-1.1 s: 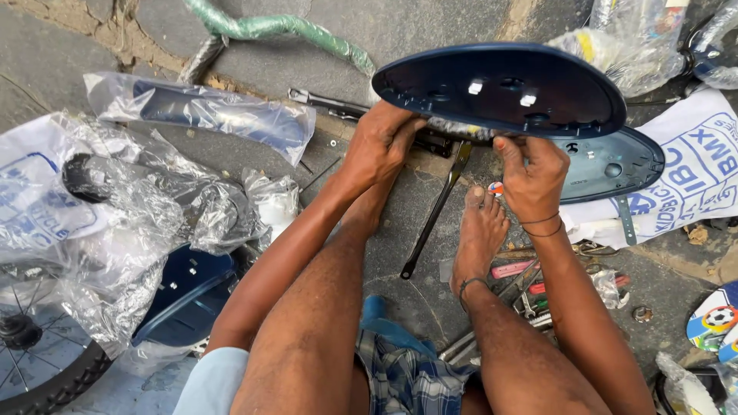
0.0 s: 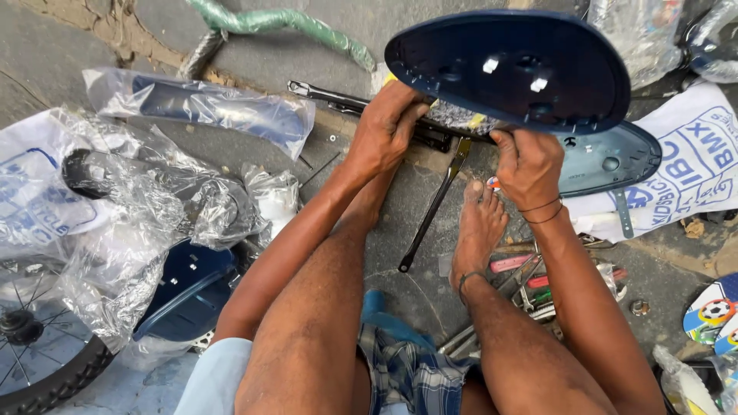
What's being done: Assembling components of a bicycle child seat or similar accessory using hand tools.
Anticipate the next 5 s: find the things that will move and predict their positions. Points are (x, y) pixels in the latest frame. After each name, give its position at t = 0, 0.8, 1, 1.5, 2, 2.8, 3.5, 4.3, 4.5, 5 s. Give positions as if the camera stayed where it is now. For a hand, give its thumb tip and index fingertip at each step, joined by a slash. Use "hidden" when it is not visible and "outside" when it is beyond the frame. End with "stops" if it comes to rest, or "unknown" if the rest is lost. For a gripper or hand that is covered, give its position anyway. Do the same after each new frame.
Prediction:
dark blue oval plastic panel: (507, 71) (484, 110) (492, 88) (516, 56) (492, 83) (490, 76) (479, 102) (446, 122) (438, 84) (442, 83)
black bicycle frame in bubble wrap: (461, 124) (460, 126) (461, 119) (470, 116) (466, 116) (473, 111) (477, 125) (460, 115) stops
left hand: (423, 105)/(431, 89) (420, 109)/(430, 92) (420, 107)/(430, 92) (429, 94)/(427, 89) (423, 96)/(431, 83) (442, 111)/(430, 89) (445, 115)/(434, 78) (403, 119)/(411, 112) (397, 118)/(404, 115) (409, 123)/(417, 116)
right hand: (495, 131)/(501, 134) (496, 128)/(496, 121) (494, 124)/(503, 129) (502, 124)/(513, 130) (496, 129)/(509, 122) (533, 96)/(538, 77) (519, 140)/(537, 139) (482, 129)/(564, 41) (488, 87)/(494, 60) (491, 91)/(504, 60)

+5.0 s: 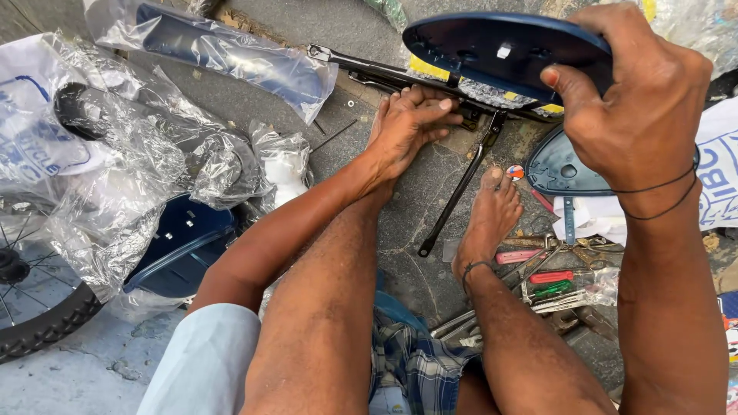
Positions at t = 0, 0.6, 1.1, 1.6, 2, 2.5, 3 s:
dark blue oval plastic panel: (507, 55) (504, 89) (495, 106) (508, 56) (494, 64) (493, 72) (492, 79)
black bicycle frame in bubble wrap: (496, 99) (495, 111) (494, 103) (494, 103) (490, 99) (483, 115) (482, 116)
left hand: (443, 103)/(450, 97) (450, 111)/(451, 108) (439, 104)/(438, 93) (451, 100)/(444, 98) (448, 102)/(441, 98) (443, 105)/(434, 109) (441, 110)/(440, 107)
right hand: (557, 71)/(584, 37) (538, 96)/(543, 72) (549, 134)/(528, 82) (581, 161)/(586, 156) (496, 135)/(510, 115) (489, 125)/(491, 142) (487, 132)/(486, 143)

